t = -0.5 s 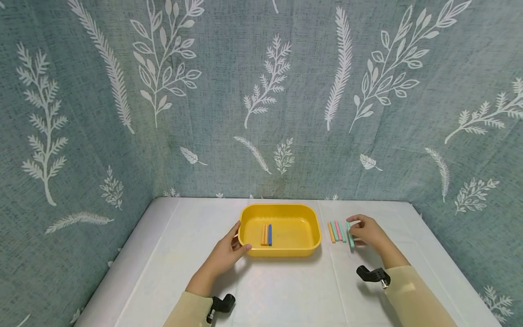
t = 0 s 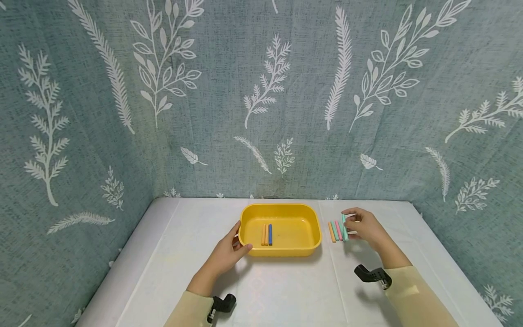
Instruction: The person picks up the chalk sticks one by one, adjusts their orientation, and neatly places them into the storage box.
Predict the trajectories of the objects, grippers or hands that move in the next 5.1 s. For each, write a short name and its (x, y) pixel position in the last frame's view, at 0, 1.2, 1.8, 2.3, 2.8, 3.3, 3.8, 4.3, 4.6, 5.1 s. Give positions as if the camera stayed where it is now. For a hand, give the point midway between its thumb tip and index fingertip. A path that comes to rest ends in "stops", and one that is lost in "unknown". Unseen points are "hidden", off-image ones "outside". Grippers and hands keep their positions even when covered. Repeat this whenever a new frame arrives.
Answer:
light blue chalk stick: (345, 226) (292, 220) (278, 229) (275, 233) stops
right hand: (335, 217) (284, 212) (269, 222) (266, 226) (267, 226) (273, 220) (291, 214) (312, 212) (324, 213) (335, 221)

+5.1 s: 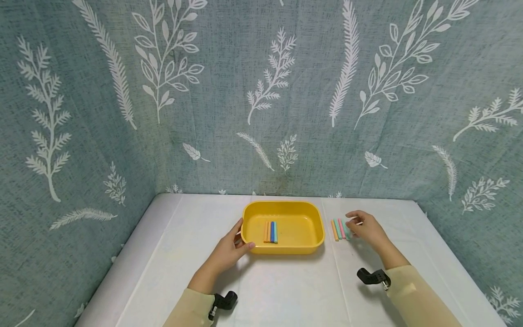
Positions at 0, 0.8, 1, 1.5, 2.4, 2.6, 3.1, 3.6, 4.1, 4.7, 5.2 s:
mint green chalk stick: (346, 230) (346, 230) (346, 230) (347, 231) (340, 223) (336, 221) (316, 219) (295, 218) (283, 224) (279, 229) (278, 231)
right hand: (338, 219) (335, 223) (335, 224) (337, 224) (332, 217) (327, 213) (308, 211) (287, 211) (274, 217) (270, 225) (270, 225)

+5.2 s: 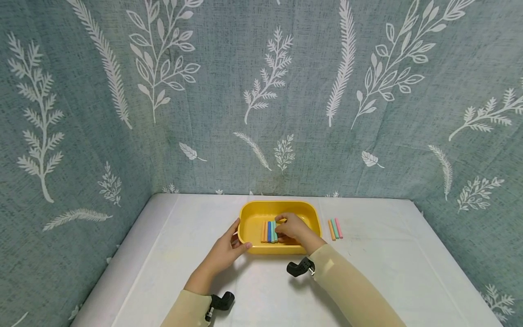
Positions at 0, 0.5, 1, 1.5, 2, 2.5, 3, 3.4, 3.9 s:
right hand: (268, 225) (269, 225) (274, 217) (293, 214) (314, 211) (329, 215) (334, 217) (332, 220) (329, 220)

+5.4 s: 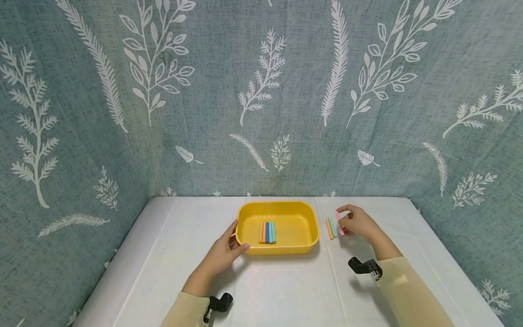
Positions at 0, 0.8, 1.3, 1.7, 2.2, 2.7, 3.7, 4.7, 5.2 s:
pink chalk stick: (339, 223) (315, 215) (295, 216) (284, 222) (279, 229) stops
right hand: (330, 217) (306, 208) (287, 210) (276, 216) (270, 223) (268, 225) (271, 222) (299, 210) (313, 212)

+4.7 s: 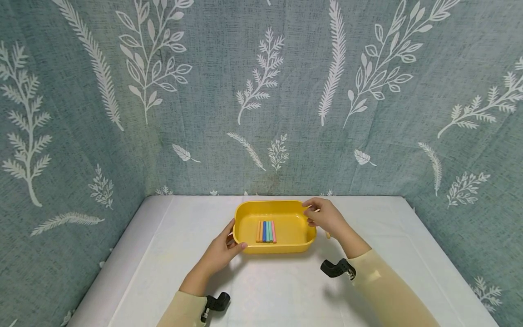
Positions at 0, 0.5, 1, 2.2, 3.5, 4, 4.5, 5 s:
mint green chalk stick: (330, 228) (330, 228) (330, 228) (330, 227) (334, 226) (327, 217) (309, 214) (290, 218)
right hand: (296, 209) (311, 211) (321, 216) (320, 220) (325, 218) (318, 209) (300, 207) (281, 211)

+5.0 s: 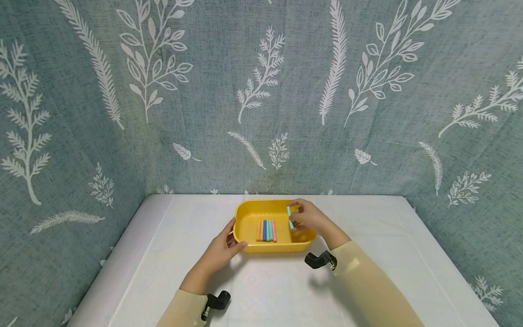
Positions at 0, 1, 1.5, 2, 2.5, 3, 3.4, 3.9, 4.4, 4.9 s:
mint green chalk stick: (290, 217) (278, 227) stops
right hand: (281, 211) (268, 222) (267, 223) (268, 223) (271, 222) (275, 217) (289, 210) (306, 209) (316, 215) (317, 220)

